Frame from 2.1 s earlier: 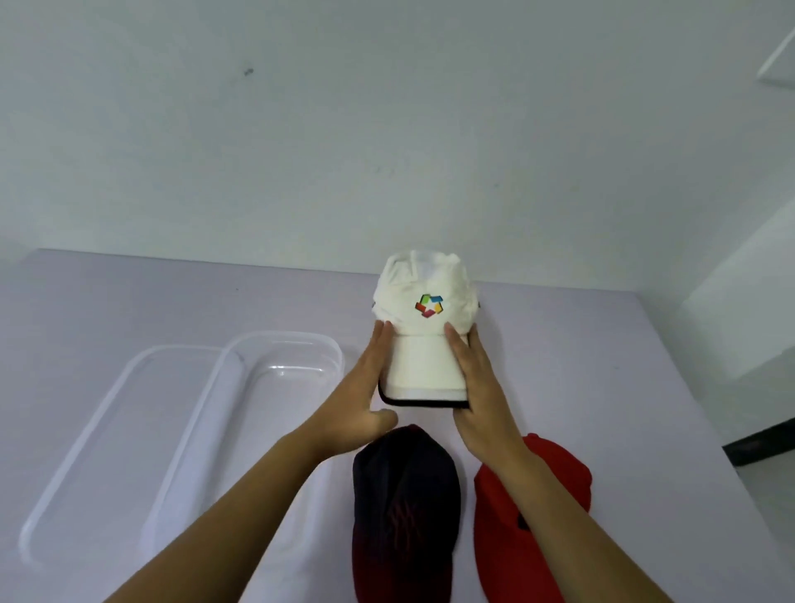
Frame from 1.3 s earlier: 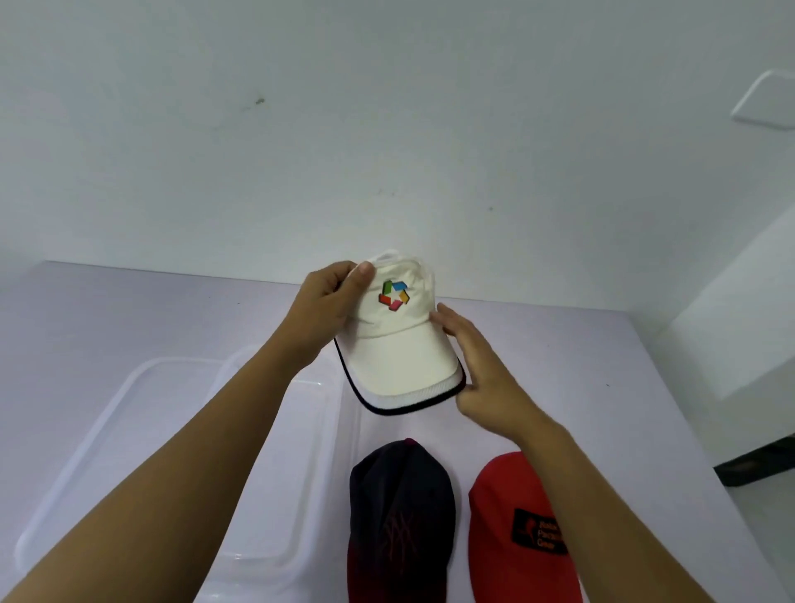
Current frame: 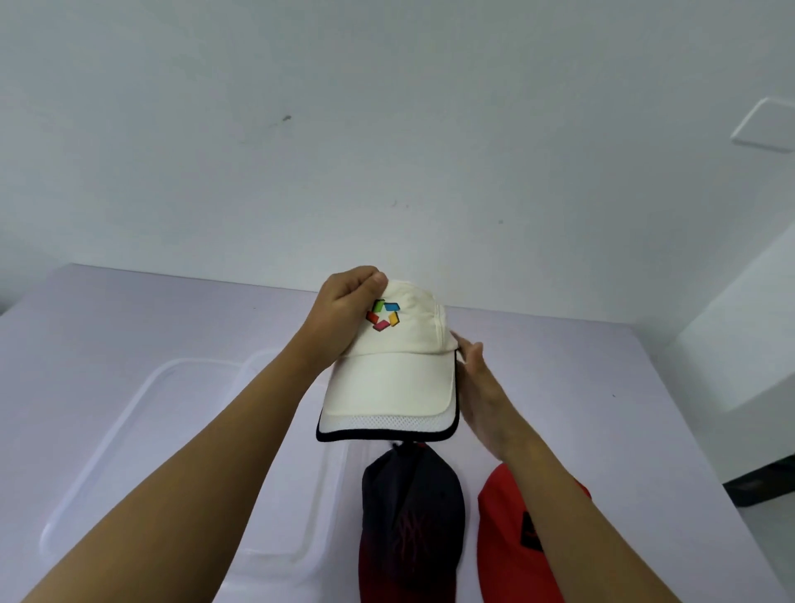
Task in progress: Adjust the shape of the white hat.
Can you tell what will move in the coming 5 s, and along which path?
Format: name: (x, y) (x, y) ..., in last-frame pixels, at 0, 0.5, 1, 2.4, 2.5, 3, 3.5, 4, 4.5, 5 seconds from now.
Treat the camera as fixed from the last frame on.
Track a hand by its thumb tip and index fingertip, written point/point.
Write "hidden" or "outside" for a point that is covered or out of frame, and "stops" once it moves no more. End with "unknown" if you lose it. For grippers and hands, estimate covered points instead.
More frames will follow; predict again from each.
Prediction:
white cap with colorful star logo: (393, 358) (419, 359) (410, 351) (417, 368) (416, 365) (412, 379) (404, 373) (431, 349) (422, 373) (422, 385)
left hand: (384, 277)/(367, 308) (374, 309)/(377, 328) (379, 341)/(396, 342) (400, 293)/(393, 305) (398, 291)/(388, 305) (433, 315)/(409, 317) (439, 277)/(415, 294) (399, 366)/(399, 369) (400, 396)/(403, 390) (390, 369)/(387, 351)
right hand: (461, 346)/(429, 333) (458, 348)/(438, 331) (453, 359)/(420, 356) (452, 376)/(438, 365) (451, 374)/(439, 364) (432, 377)/(434, 368) (426, 369)/(424, 361) (460, 359)/(441, 353) (433, 410)/(435, 398) (450, 394)/(461, 373)

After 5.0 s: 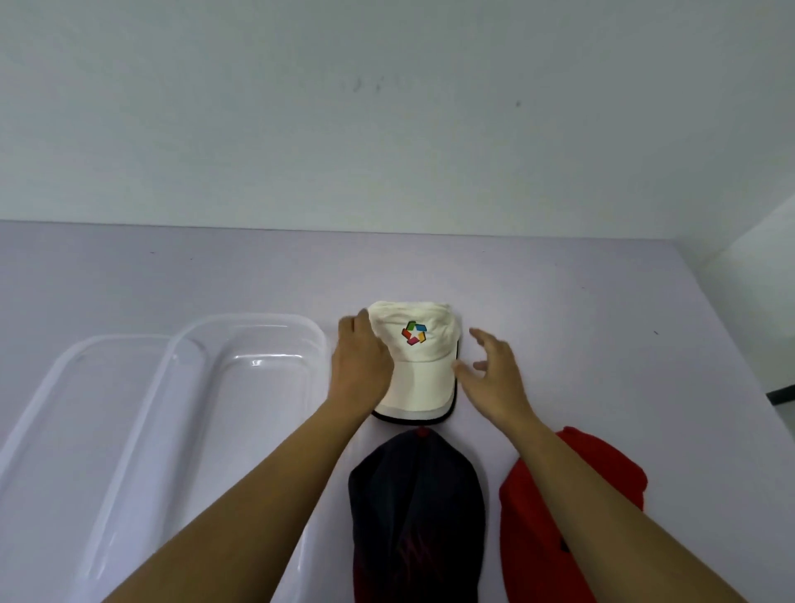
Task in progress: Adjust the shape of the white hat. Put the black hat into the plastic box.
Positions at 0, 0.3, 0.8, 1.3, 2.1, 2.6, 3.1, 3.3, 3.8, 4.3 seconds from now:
black cap with maroon brim: (416, 537) (416, 537) (416, 537) (416, 537) (420, 542) (425, 536) (430, 535) (430, 537) (246, 486) (223, 504)
left hand: (371, 332)/(365, 305) (385, 310)/(389, 298) (387, 301)/(381, 287) (390, 416)/(386, 404) (381, 414)/(390, 458) (387, 401)/(409, 419) (447, 490)/(438, 477) (439, 492)/(439, 478) (222, 422)/(245, 415) (215, 462)/(235, 452)
right hand: (453, 356)/(466, 325) (431, 320)/(431, 297) (433, 314)/(444, 299) (440, 416)/(442, 396) (443, 418)/(441, 450) (442, 412)/(421, 411) (470, 399)/(455, 429) (480, 385)/(463, 415) (341, 339)/(307, 346) (297, 492)/(320, 456)

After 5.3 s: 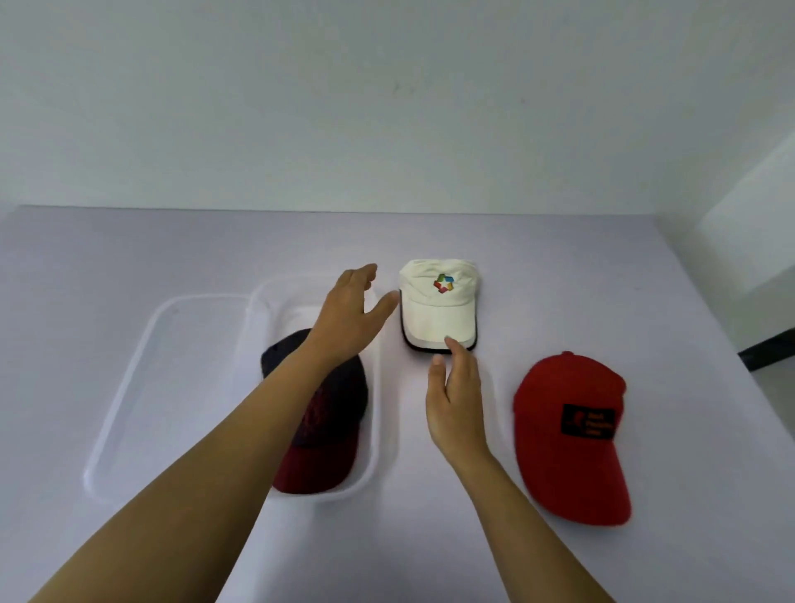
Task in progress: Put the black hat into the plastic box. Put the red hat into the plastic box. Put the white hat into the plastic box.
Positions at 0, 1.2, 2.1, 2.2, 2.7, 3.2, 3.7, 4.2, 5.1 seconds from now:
black cap with maroon brim: (323, 410) (323, 410) (323, 410) (323, 410) (278, 408) (274, 409) (288, 409) (288, 373) (288, 373)
red cap with black patch: (573, 435) (567, 434) (264, 235) (256, 233) (297, 308) (309, 321) stops
left hand: (395, 293)/(373, 263) (579, 390)/(583, 381) (242, 196)/(254, 171) (234, 200)/(246, 171) (285, 300)/(300, 281) (285, 327)/(304, 313) (280, 334)/(282, 308) (283, 286)/(288, 263) (453, 285)/(438, 271)
right hand: (436, 355)/(445, 331) (561, 453)/(623, 399) (281, 395)/(341, 320) (280, 404)/(337, 323) (257, 428)/(304, 344) (270, 421)/(342, 309) (288, 387)/(353, 310) (322, 334)/(381, 284) (425, 350)/(463, 286)

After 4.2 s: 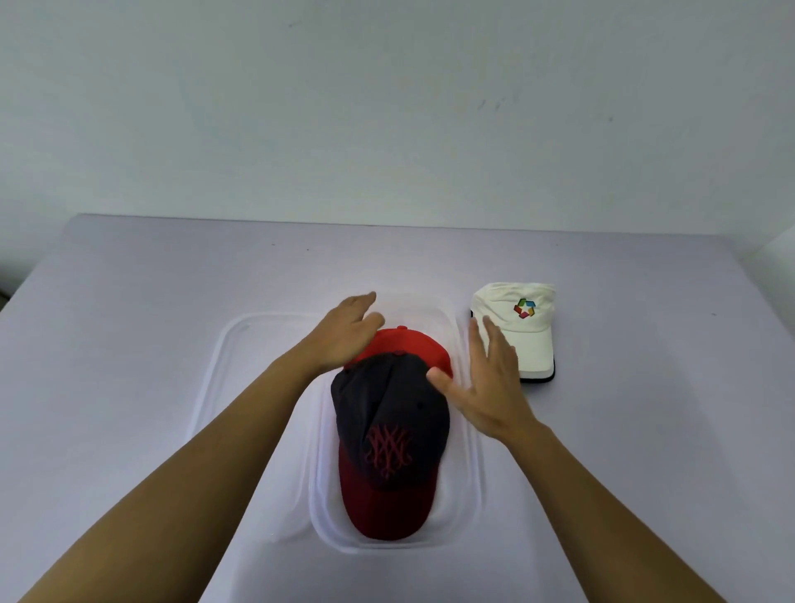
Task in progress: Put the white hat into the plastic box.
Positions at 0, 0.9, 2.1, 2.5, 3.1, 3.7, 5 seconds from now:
white cap with colorful star logo: (518, 331) (519, 339) (374, 272) (369, 257) (423, 314) (415, 318) (390, 318)
black cap with maroon brim: (390, 444) (390, 444) (390, 444) (382, 449) (372, 456) (377, 451) (394, 442)
red cap with black patch: (404, 344) (404, 344) (404, 344) (369, 349) (359, 367) (362, 362) (382, 345)
left hand: (377, 316)/(374, 288) (540, 314)/(518, 296) (375, 236)/(367, 255) (362, 224)/(359, 240) (412, 310)/(416, 306) (408, 323)/(396, 331) (372, 315)/(361, 320)
right hand: (428, 372)/(473, 314) (510, 382)/(541, 312) (361, 405)/(428, 319) (363, 429)/(406, 321) (357, 463)/(389, 334) (362, 451)/(394, 330) (415, 309)/(421, 313)

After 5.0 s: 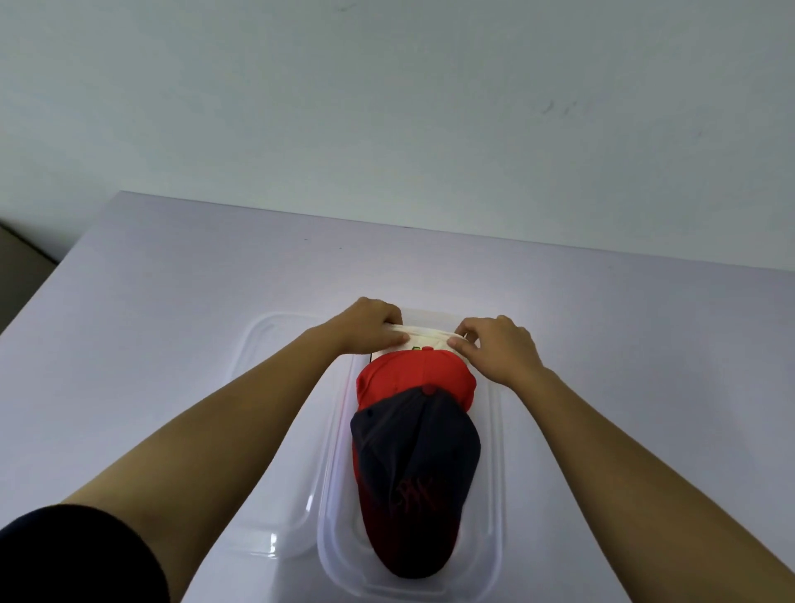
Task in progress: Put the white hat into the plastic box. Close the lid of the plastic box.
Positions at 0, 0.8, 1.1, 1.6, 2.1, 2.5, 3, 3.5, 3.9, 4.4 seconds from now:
black cap with maroon brim: (415, 480) (415, 480) (413, 481) (405, 494) stops
clear plastic lid: (273, 433) (273, 433) (273, 433) (278, 426) (237, 387) (359, 377) (415, 440) stops
left hand: (404, 333)/(391, 336) (413, 353)/(415, 342) (396, 407)/(396, 396) (259, 435)/(193, 433) (193, 371)/(155, 343) (291, 367)/(270, 306) (357, 415)/(336, 374) (359, 409)/(342, 371) (354, 414)/(343, 373) (354, 420)/(341, 377)
right hand: (451, 332)/(456, 334) (446, 315)/(442, 310) (420, 433)/(447, 415) (376, 491)/(412, 421) (379, 469)/(421, 399) (460, 377)/(487, 351) (472, 441)/(499, 411) (474, 437)/(503, 403) (471, 441)/(498, 407) (469, 437)/(496, 410)

